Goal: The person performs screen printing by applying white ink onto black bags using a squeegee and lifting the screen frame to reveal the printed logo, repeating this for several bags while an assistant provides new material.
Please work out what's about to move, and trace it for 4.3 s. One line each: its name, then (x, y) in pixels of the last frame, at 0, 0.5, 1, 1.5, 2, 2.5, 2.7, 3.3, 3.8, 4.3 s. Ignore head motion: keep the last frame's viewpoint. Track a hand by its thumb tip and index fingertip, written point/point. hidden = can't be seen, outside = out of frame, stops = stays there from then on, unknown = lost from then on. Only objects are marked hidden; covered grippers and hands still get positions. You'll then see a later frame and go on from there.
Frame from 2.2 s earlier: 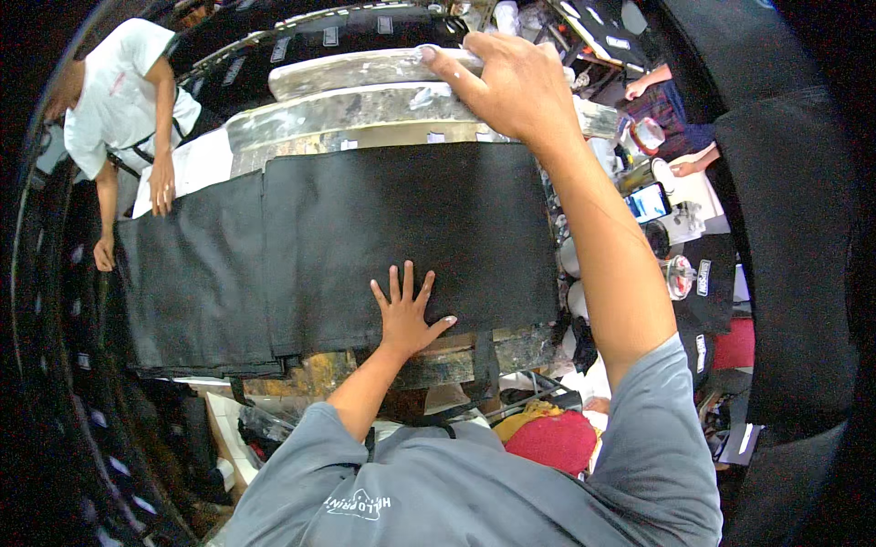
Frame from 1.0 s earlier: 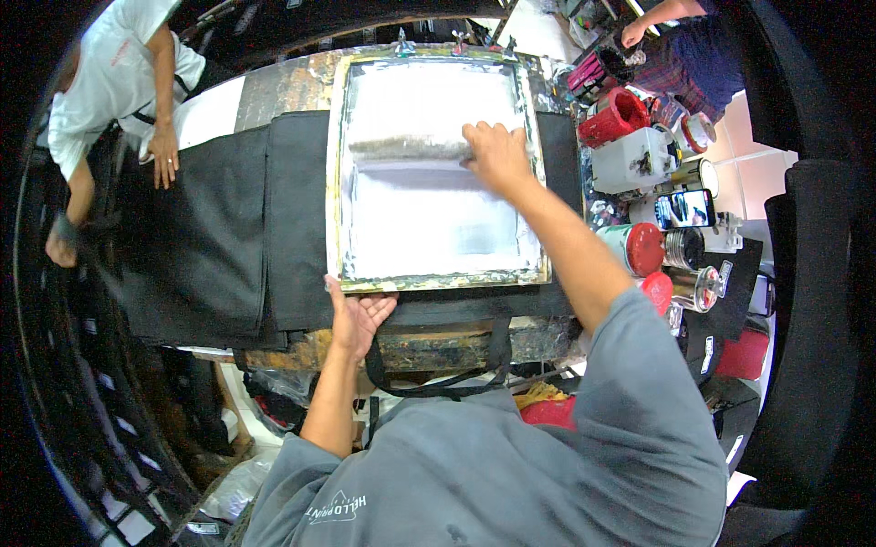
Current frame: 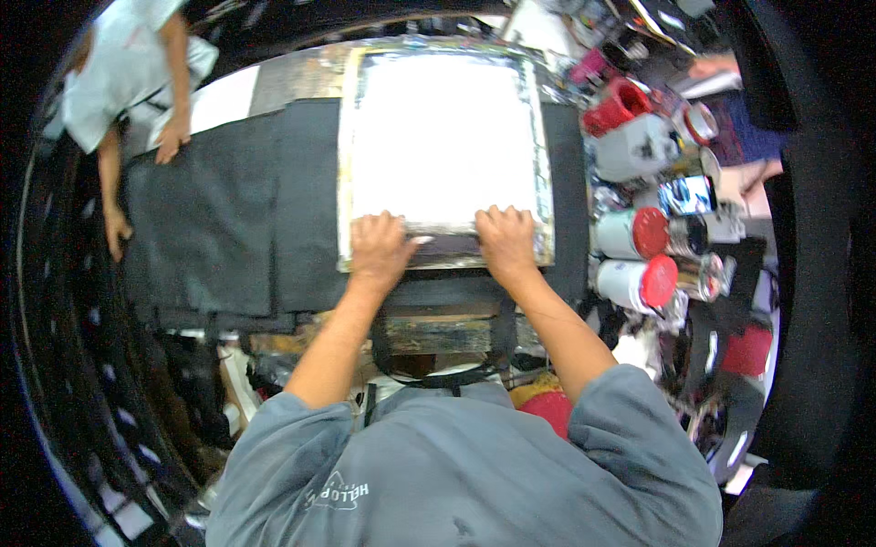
wooden screen printing frame: (445, 157) (429, 158) (432, 86) (447, 69) (422, 79) (445, 74) (439, 64) (436, 65) (416, 82) (454, 73)
wooden squeegee: (445, 232) (431, 239) (430, 59) (452, 15) (441, 28) (453, 26) (451, 17) (448, 21) (425, 60) (462, 18)
black tote bag: (427, 212) (427, 212) (427, 212) (440, 207) (288, 213) (97, 235) stops
black tote bag: (203, 219) (203, 219) (203, 219) (203, 219) (203, 219) (203, 219) (221, 247) (263, 241) (389, 228) (420, 210)
left hand: (418, 240)/(402, 223) (382, 272)/(350, 249) (354, 205)/(293, 189) (308, 231)/(276, 230) (147, 218)/(128, 215) (325, 261)/(320, 254) (288, 238)/(259, 237) (409, 247)/(399, 239) (343, 335)/(318, 318) (473, 273)/(466, 216)
right hand: (489, 235)/(482, 221) (473, 243)/(493, 219) (539, 80)/(567, 63) (485, 8)/(546, 18) (496, 24)/(546, 28) (522, 27)/(565, 27) (517, 22)/(562, 24) (499, 24)/(550, 28) (502, 43)/(561, 58) (494, 18)/(543, 24)

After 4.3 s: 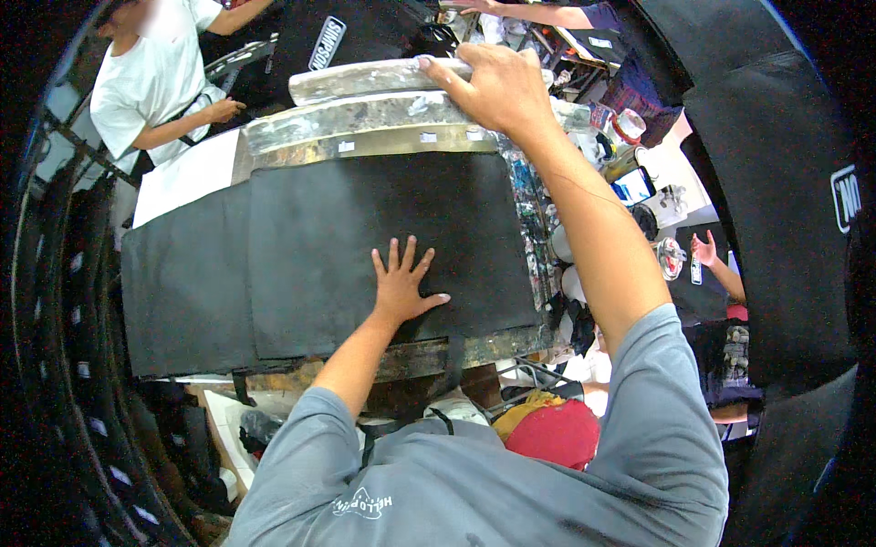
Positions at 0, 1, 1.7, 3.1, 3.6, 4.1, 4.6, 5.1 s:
wooden screen printing frame: (404, 120) (408, 175) (409, 197) (407, 195) (407, 195) (411, 196) (408, 164) (398, 95)
wooden squeegee: (404, 75) (395, 175) (399, 181) (415, 258) (415, 269) (414, 269) (406, 187) (383, 47)
left hand: (446, 299)/(431, 249) (239, 271)/(315, 243) (302, 299)/(335, 309) (312, 279)/(268, 279) (307, 273)/(259, 279) (310, 278)/(333, 288) (247, 256)/(292, 246) (245, 275)/(243, 279)
right hand: (426, 72)/(465, 70) (447, 180)/(458, 149) (439, 191)/(435, 172) (448, 266)/(447, 245) (438, 278)/(448, 260) (439, 277)/(448, 259) (433, 191)/(469, 166) (423, 28)/(476, 44)

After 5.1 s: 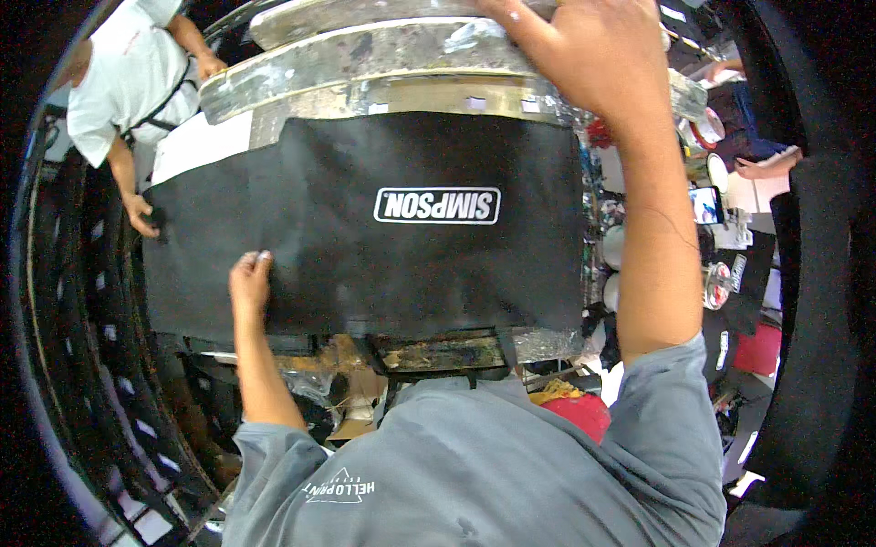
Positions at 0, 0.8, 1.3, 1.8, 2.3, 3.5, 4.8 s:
wooden screen printing frame: (438, 62) (443, 81) (421, 95) (441, 94) (450, 60) (451, 102) (450, 174)
wooden squeegee: (411, 11) (441, 46) (428, 69) (441, 55) (449, 5) (449, 57) (439, 132)
black tote bag: (424, 226) (181, 229) (181, 229) hidden hidden hidden hidden
black tote bag: (199, 253) (199, 253) (217, 288) (400, 258) (446, 229) (439, 223) (441, 234)
left hand: (265, 255)/(263, 256) (340, 343)/(333, 342) (298, 283)/(293, 285) (473, 295)/(460, 250) (539, 258)/(518, 211) (469, 301)/(449, 252) (369, 264)/(375, 293)
right hand: outside/(556, 16) (520, 57)/(558, 32) (492, 84)/(546, 66) (470, 45)/(545, 56) outside/(550, 17) (476, 68)/(539, 52) (475, 143)/(476, 117)

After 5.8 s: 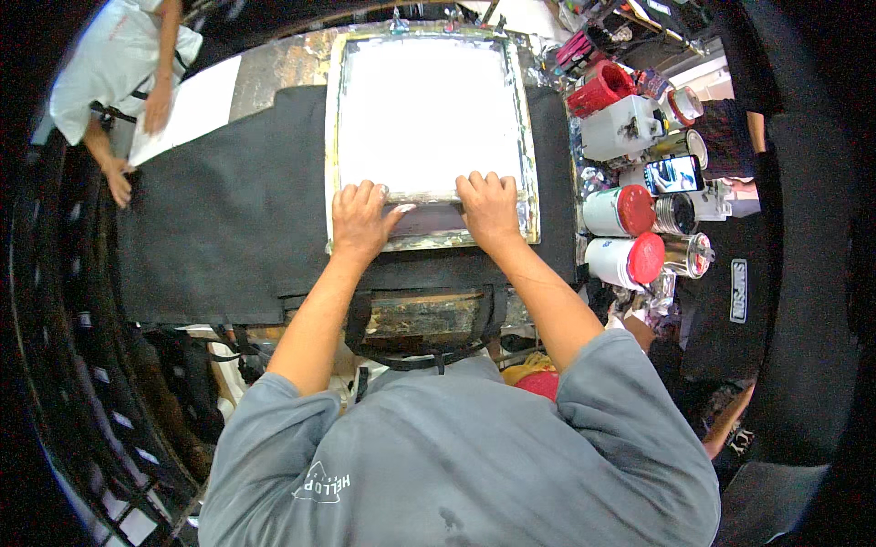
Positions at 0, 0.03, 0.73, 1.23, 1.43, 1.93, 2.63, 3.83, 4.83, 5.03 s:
wooden screen printing frame: (431, 139) (431, 139) (433, 135) (419, 63) (402, 50) (411, 48) (417, 45) (443, 24) (433, 130) (431, 134)
wooden squeegee: (427, 201) (427, 198) (427, 215) (416, 8) outside (414, 11) (424, 13) outside (429, 127) (424, 176)
black tote bag: (422, 198) (422, 198) (422, 198) (422, 197) (384, 202) (252, 213) (139, 177) (139, 177) (139, 177) hidden
black tote bag: (203, 226) (203, 226) (203, 226) (203, 226) (203, 226) (203, 226) (222, 238) hidden (424, 196) (424, 196)
left hand: (403, 213)/(381, 187) (405, 216)/(382, 186) (357, 251)/(313, 215) (291, 241)/(260, 233) (227, 210)/(217, 209) (242, 296)/(239, 289) (295, 259)/(271, 253) unknown
right hand: (470, 204)/(465, 185) (469, 204)/(464, 185) (447, 226)/(471, 202) (467, 11)/outside outside (504, 26)/(538, 2) (489, 33)/(536, 25) outside (474, 155)/(481, 115) (471, 194)/(471, 156)

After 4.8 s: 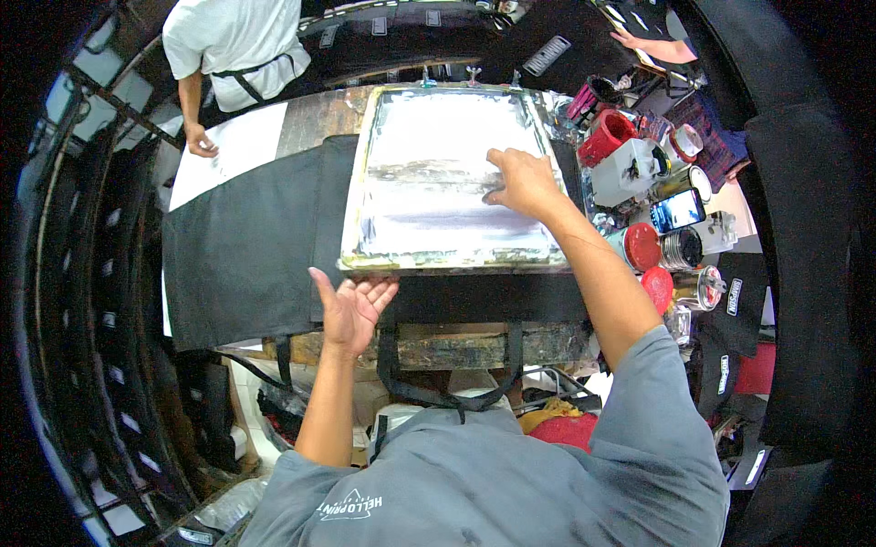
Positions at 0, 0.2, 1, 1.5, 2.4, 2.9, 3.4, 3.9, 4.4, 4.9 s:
wooden screen printing frame: (456, 178) (455, 184) (455, 194) (453, 193) (454, 188) (456, 148) (427, 125) (434, 112) (441, 115) (424, 130)
wooden squeegee: (452, 175) (448, 220) (449, 158) (446, 152) (451, 267) (449, 143) (439, 86) (442, 82) (458, 86) (429, 95)
black tote bag: (452, 239) (452, 239) (452, 239) (452, 239) (452, 239) (452, 239) (448, 241) (315, 235) (209, 198) (209, 198)
black tote bag: (239, 253) (239, 253) (239, 253) (239, 253) (239, 253) (239, 253) (239, 253) (239, 253) (239, 253) (214, 284)
left hand: (308, 272)/(370, 264) (330, 278)/(382, 279) (355, 272)/(389, 295) (427, 159)/(401, 147) (384, 301)/(353, 273) (337, 223)/(296, 198) (332, 287)/(321, 289) (167, 253)/(145, 251) (397, 335)/(391, 330) (284, 293)/(283, 291)
right hand: (491, 200)/(496, 164) (490, 236)/(489, 202) (486, 170)/(482, 156) (480, 155)/(472, 144) (474, 279)/(481, 260) (480, 153)/(520, 130) (504, 85)/(536, 66) (497, 86)/(532, 80) (518, 86)/(546, 74) (482, 110)/(521, 97)

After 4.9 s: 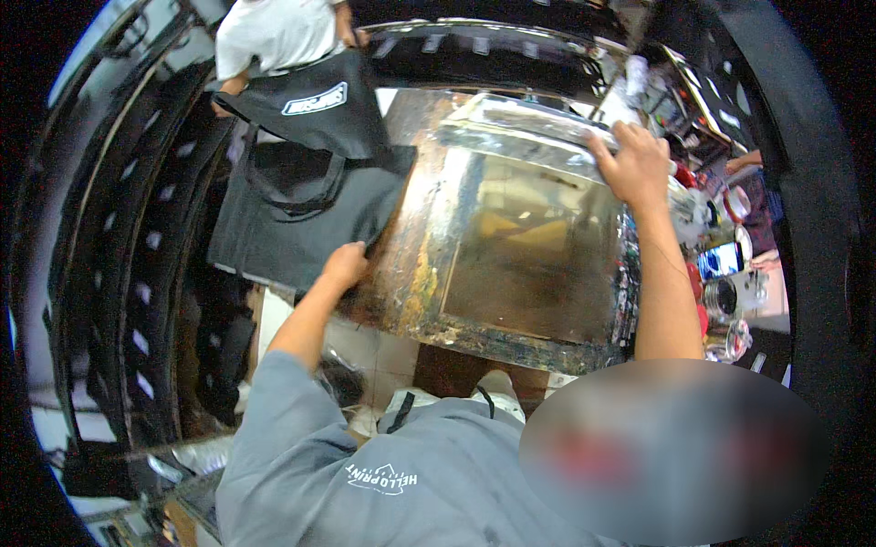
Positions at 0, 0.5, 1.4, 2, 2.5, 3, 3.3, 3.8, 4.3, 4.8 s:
wooden screen printing frame: (534, 144) (549, 148) (569, 116) (561, 133) (548, 188) (541, 205) stops
wooden squeegee: (547, 116) (561, 122) (573, 86) (558, 106) (542, 198) (532, 244) (537, 193) (535, 170) (532, 237) (525, 267)
black tote bag: (301, 226) (477, 264) (525, 238) stops
left hand: (362, 256)/(360, 255) (549, 311)/(538, 283) (546, 291)/(548, 238) (448, 194)/(423, 179) (401, 224)/(456, 239) (421, 252)/(456, 270) (424, 254)/(459, 275) (521, 169)/(509, 146) (518, 237)/(496, 224) (454, 290)/(435, 252)
right hand: (587, 138)/(615, 136) (587, 132)/(614, 128) (591, 81)/(623, 97) (580, 97)/(612, 114) (566, 217)/(585, 195) (568, 265)/(569, 244) (565, 205)/(564, 193) (562, 189)/(562, 173) (561, 248)/(560, 237) (541, 283)/(555, 267)

